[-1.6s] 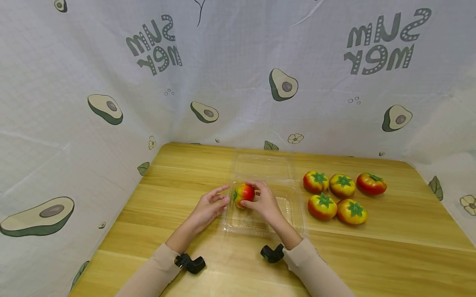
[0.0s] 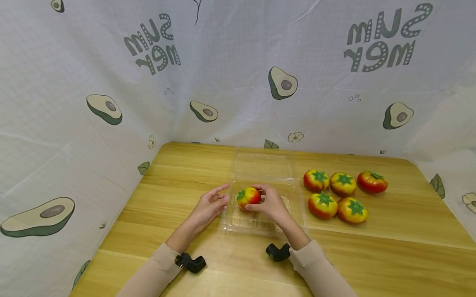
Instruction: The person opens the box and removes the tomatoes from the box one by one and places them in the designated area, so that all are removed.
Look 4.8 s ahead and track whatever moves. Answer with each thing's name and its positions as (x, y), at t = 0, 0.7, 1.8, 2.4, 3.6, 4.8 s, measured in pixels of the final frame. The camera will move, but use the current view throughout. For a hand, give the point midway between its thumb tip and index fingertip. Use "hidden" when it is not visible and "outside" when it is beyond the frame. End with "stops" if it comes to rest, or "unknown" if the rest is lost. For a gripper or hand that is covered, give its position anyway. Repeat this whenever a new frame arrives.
red and yellow tomato: (248, 198) (250, 197) (261, 195) (272, 197) (293, 194) (317, 193)
right hand: (258, 198) (261, 196) (273, 195) (284, 197) (308, 194) (334, 192)

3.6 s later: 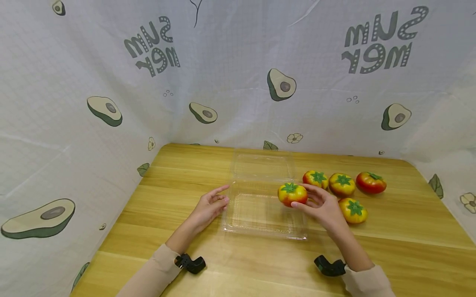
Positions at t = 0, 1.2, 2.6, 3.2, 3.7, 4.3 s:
red and yellow tomato: (292, 195) (316, 194) (348, 193) (358, 193) (371, 192) (379, 195)
right hand: (307, 194) (333, 193) (365, 193) (377, 195) (390, 195) (397, 198)

